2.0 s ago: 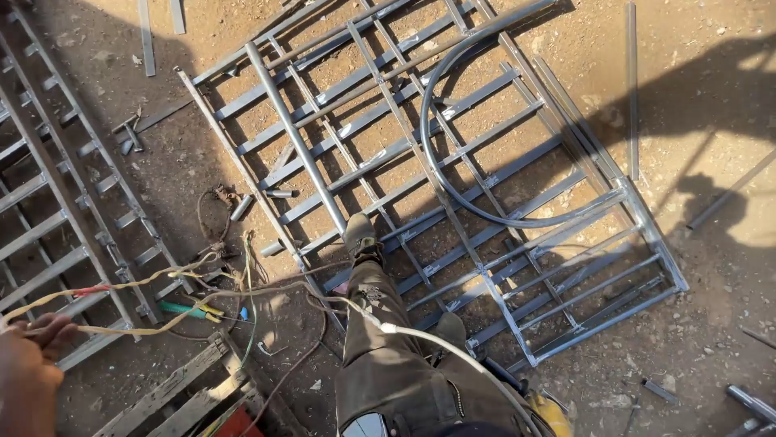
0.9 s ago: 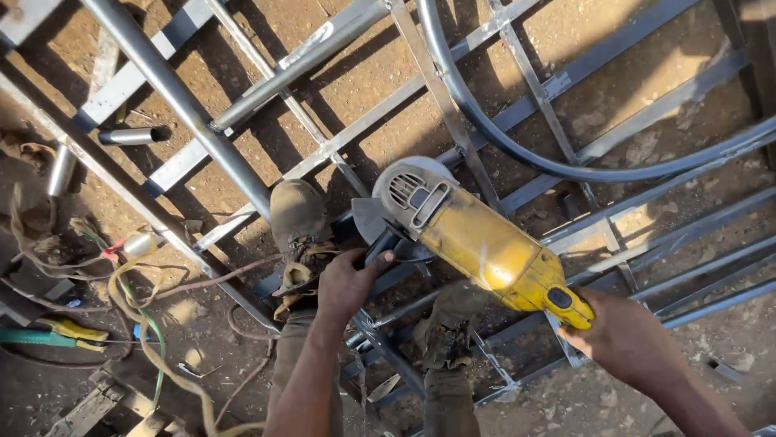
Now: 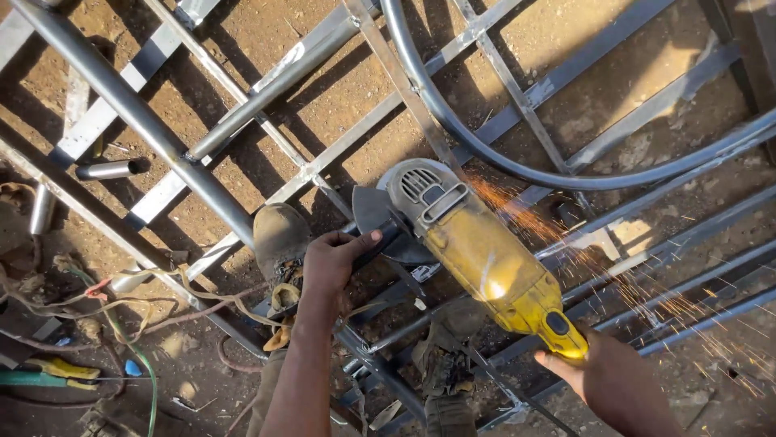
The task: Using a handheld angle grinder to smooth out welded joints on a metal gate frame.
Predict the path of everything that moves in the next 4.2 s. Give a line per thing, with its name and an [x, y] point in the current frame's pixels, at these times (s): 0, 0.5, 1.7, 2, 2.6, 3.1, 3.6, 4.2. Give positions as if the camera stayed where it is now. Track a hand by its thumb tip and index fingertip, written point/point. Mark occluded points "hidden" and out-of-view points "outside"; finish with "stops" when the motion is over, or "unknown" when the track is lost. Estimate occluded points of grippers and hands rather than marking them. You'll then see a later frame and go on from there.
yellow angle grinder: [483, 255] [447, 238] [431, 277] [428, 282] [441, 299] [471, 267] [513, 271] [459, 186]
left hand: [381, 234]/[357, 254] [356, 175]/[327, 195] [395, 233]/[358, 224] [406, 243]/[375, 241] [448, 248]/[440, 257] [406, 223]/[385, 235] [429, 261]/[419, 271] [364, 173]/[329, 184]
right hand: [535, 355]/[565, 359] [470, 342]/[480, 363] [395, 353]/[401, 349] [390, 365]/[394, 361] [385, 376]/[390, 365] [476, 369]/[489, 366] [564, 363]/[576, 354] [504, 275]/[525, 278]

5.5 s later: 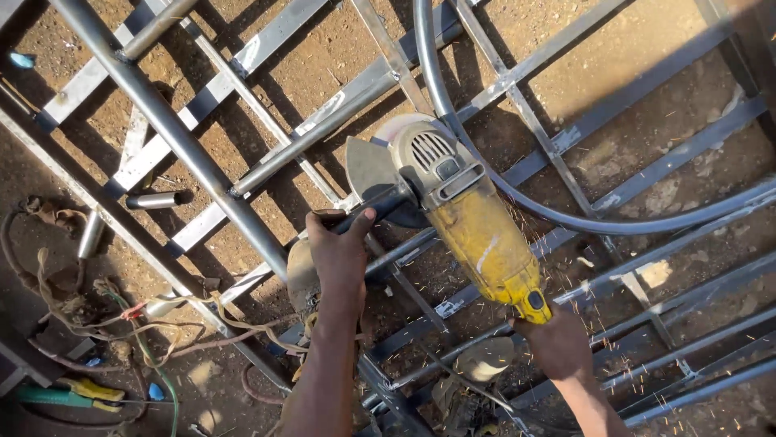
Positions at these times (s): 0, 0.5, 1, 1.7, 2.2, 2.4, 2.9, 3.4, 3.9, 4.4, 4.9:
yellow angle grinder: [475, 225] [470, 215] [484, 267] [476, 246] [437, 164] [451, 180] [449, 179] [427, 173] [376, 194] [375, 141] [311, 169]
left hand: [370, 210]/[343, 221] [384, 135]/[345, 118] [392, 203]/[358, 207] [389, 162]/[348, 152] [320, 115]/[286, 125] [339, 137]/[311, 143] [335, 143]/[305, 153] [309, 129]/[283, 146] [266, 154]/[246, 167] [261, 91]/[230, 97] [216, 119]/[197, 124]
right hand: [510, 320]/[525, 310] [475, 328]/[481, 313] [515, 381]/[519, 380] [496, 375]/[502, 364] [474, 279]/[489, 287] [483, 294]/[489, 297] [488, 284]/[504, 272] [466, 282]/[489, 295] [425, 297]/[447, 310] [387, 259]/[434, 267] [310, 279]/[345, 297]

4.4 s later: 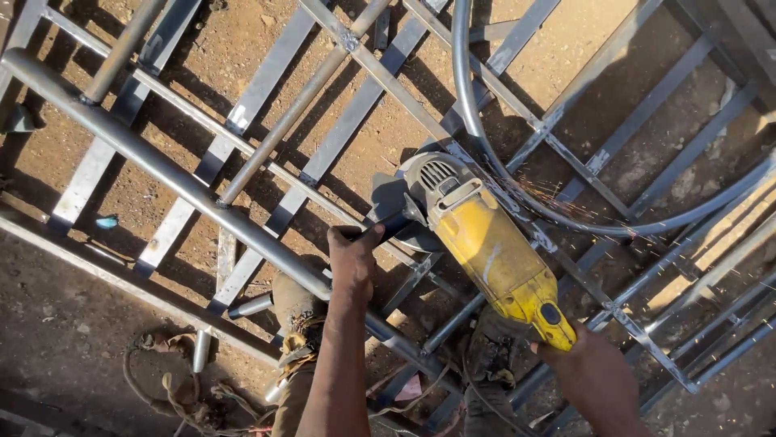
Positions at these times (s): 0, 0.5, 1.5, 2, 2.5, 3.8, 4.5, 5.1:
yellow angle grinder: [487, 246] [426, 271] [377, 346] [440, 288] [411, 322] [428, 339] [431, 401] [394, 401]
left hand: [377, 223]/[350, 233] [332, 248]/[312, 253] [308, 268]/[287, 267] [440, 202]/[451, 186] [358, 240]/[347, 235] [339, 288]/[313, 297] [337, 368]/[327, 372] [275, 395]/[265, 415]
right hand: [529, 341]/[558, 333] [464, 367]/[490, 371] [340, 429]/[348, 426] [377, 363]/[385, 355] [372, 394]/[377, 386] outside/[437, 432] outside outside

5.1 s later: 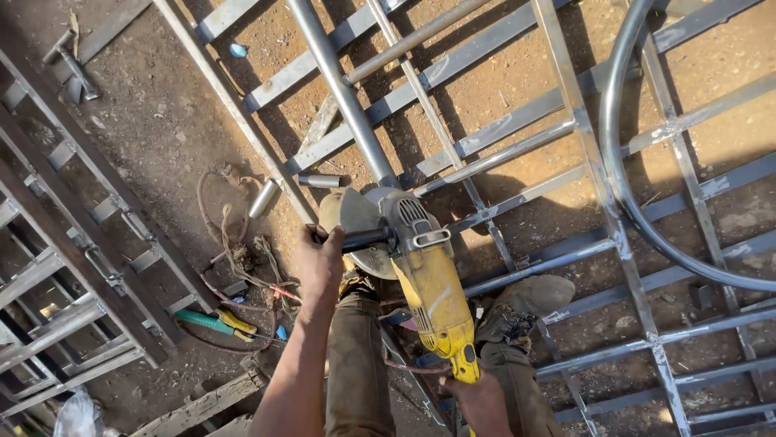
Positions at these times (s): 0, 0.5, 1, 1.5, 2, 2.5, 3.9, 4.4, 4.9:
yellow angle grinder: [433, 289] [445, 290] [440, 289] [447, 295] [487, 271] [505, 264] [471, 250] [503, 205] [522, 150]
left hand: [341, 229]/[328, 240] [342, 244]/[334, 251] [347, 230]/[342, 241] [377, 196]/[371, 208] [399, 192]/[387, 198] [430, 229]/[419, 233] [362, 230]/[346, 238] [387, 235]/[375, 247] [400, 223]/[395, 237]
right hand: [445, 380]/[457, 382] [461, 387]/[472, 392] [449, 389]/[460, 393] [454, 397]/[458, 401] [536, 370]/[541, 377] [555, 350]/[554, 351] [518, 329]/[538, 335] [606, 271]/[599, 263] [696, 168]/[678, 143]

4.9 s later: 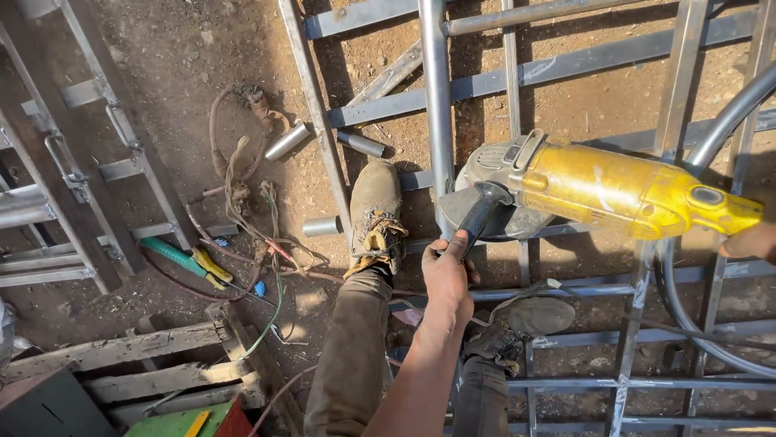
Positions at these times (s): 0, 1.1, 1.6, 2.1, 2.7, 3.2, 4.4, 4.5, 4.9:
yellow angle grinder: [594, 192] [597, 207] [591, 231] [585, 243] [562, 292] [515, 294] [496, 294] [493, 242] [472, 142]
left hand: [461, 234]/[448, 246] [471, 217]/[455, 230] [470, 268]/[449, 286] [467, 278]/[445, 295] [452, 320]/[432, 336] [434, 257]/[409, 261] [435, 211]/[411, 205] [411, 165]/[390, 158] [411, 30]/[386, 16]
right hand: [733, 259]/[720, 229] [690, 273]/[703, 263] [702, 292]/[690, 258] [686, 263]/[660, 269] [637, 353]/[650, 342] [520, 368]/[535, 372] [491, 382]/[506, 384] [479, 341]/[495, 340] [453, 255]/[462, 248]

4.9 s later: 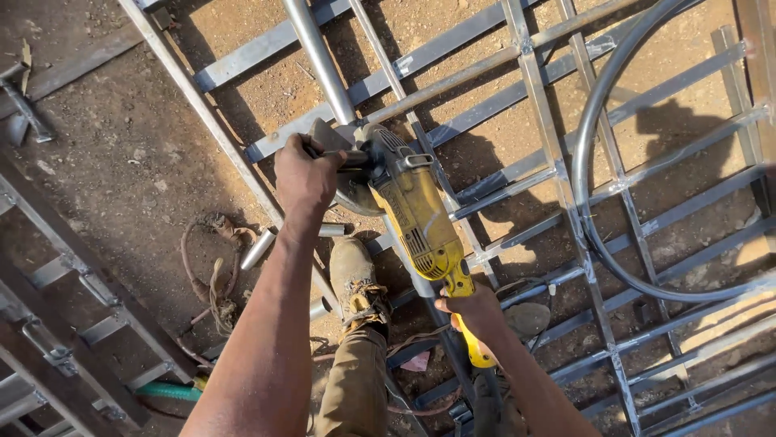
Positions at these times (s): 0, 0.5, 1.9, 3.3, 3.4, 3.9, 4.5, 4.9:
yellow angle grinder: [418, 218] [407, 180] [411, 148] [529, 347] [518, 363] outside outside outside
left hand: [346, 160]/[324, 156] [314, 128]/[292, 128] [315, 83]/[293, 78] [390, 271]/[362, 268] [366, 288]/[333, 294] [398, 393]/[367, 394] outside [453, 414]/[442, 413]
right hand: [436, 306]/[441, 297] [419, 273]/[434, 270] [464, 231]/[469, 229] outside outside outside outside outside

